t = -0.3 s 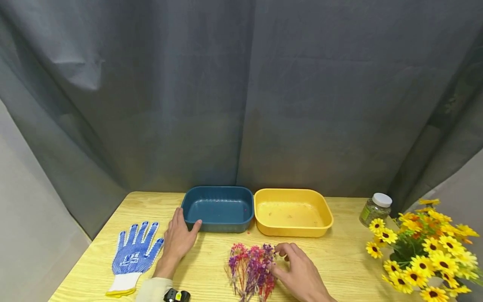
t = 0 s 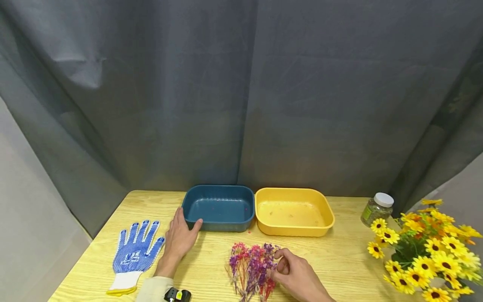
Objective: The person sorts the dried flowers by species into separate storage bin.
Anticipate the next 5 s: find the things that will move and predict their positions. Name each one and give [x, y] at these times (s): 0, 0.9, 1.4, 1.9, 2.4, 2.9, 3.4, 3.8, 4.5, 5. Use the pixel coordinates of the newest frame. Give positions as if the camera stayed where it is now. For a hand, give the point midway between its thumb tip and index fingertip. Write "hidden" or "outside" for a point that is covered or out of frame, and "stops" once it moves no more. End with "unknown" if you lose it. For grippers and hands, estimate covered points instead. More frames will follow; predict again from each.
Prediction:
purple dried flower sprig: [268, 257] [269, 257] [270, 250] [271, 252] [273, 245] [274, 240] [272, 237] [274, 230] [261, 207] [251, 194]
right hand: [276, 263] [274, 267] [278, 256] [270, 256] [279, 246] [280, 248] [278, 249] [277, 241] [265, 216] [258, 205]

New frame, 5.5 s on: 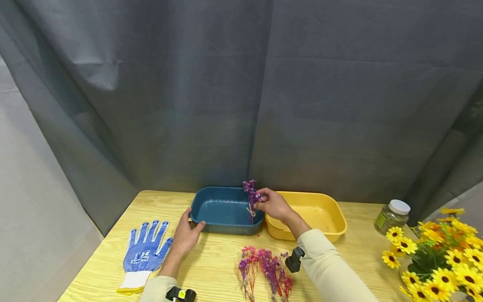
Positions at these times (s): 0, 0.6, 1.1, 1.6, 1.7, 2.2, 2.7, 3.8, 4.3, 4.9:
purple dried flower sprig: [252, 196] [249, 202] [247, 206] stops
right hand: [263, 199] [259, 207] [258, 210] [256, 216] [257, 215] [262, 211] [275, 223] [290, 265] [280, 277] [280, 279]

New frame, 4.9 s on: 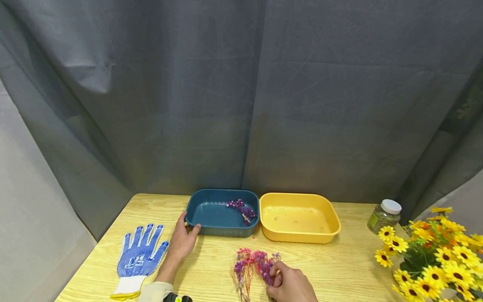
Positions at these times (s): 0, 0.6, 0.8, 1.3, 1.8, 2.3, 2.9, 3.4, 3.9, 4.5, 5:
purple dried flower sprig: [267, 268] [271, 256] [271, 252] [261, 226] [253, 211] [244, 205] [236, 215] stops
right hand: [276, 280] [278, 264] [277, 260] [273, 236] [268, 221] [258, 211] [250, 202] [255, 207] [264, 218] [259, 240] [255, 253]

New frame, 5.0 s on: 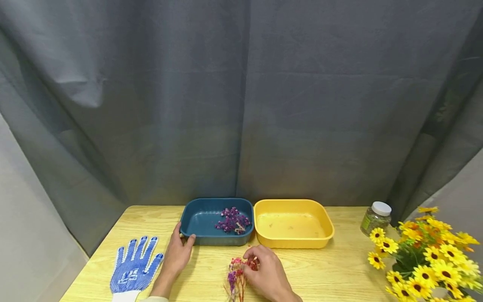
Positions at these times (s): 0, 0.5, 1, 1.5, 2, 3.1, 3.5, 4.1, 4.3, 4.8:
small purple dried flower sprig: [232, 279] [232, 279] [232, 282] [232, 280] [232, 274] [240, 246] [243, 232] [238, 218] [234, 215] [231, 218]
right hand: [251, 260] [241, 276] [238, 284] [240, 287] [242, 280] [249, 251] [251, 235] [248, 218] [244, 215] [243, 213]

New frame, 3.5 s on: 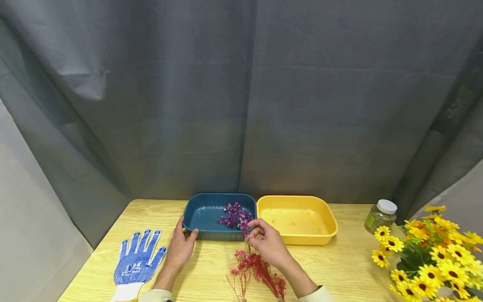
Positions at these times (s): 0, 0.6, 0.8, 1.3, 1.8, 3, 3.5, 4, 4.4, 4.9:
small purple dried flower sprig: [245, 228] [241, 214] [237, 211] [234, 214] [233, 217] hidden hidden hidden hidden hidden
left hand: [198, 220] [198, 220] [198, 220] [198, 220] [198, 220] [198, 220] [197, 218] [210, 214] [226, 220] [240, 230]
right hand: [253, 231] [250, 214] [247, 211] [246, 209] [252, 212] [274, 231] [287, 232] [303, 227] [316, 224] [327, 225]

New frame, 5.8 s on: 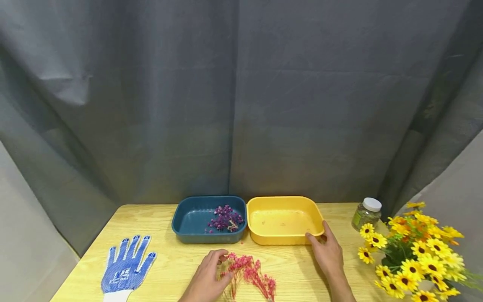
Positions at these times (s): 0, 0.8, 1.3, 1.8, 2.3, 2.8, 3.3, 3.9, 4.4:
pink dried flower sprig: [235, 269] [233, 269] [233, 264] [229, 246] [246, 226] [257, 215] [263, 202] [267, 216] [267, 216]
left hand: [239, 258] [240, 277] [236, 275] [236, 255] [252, 237] [261, 221] [268, 207] [269, 210] [271, 223]

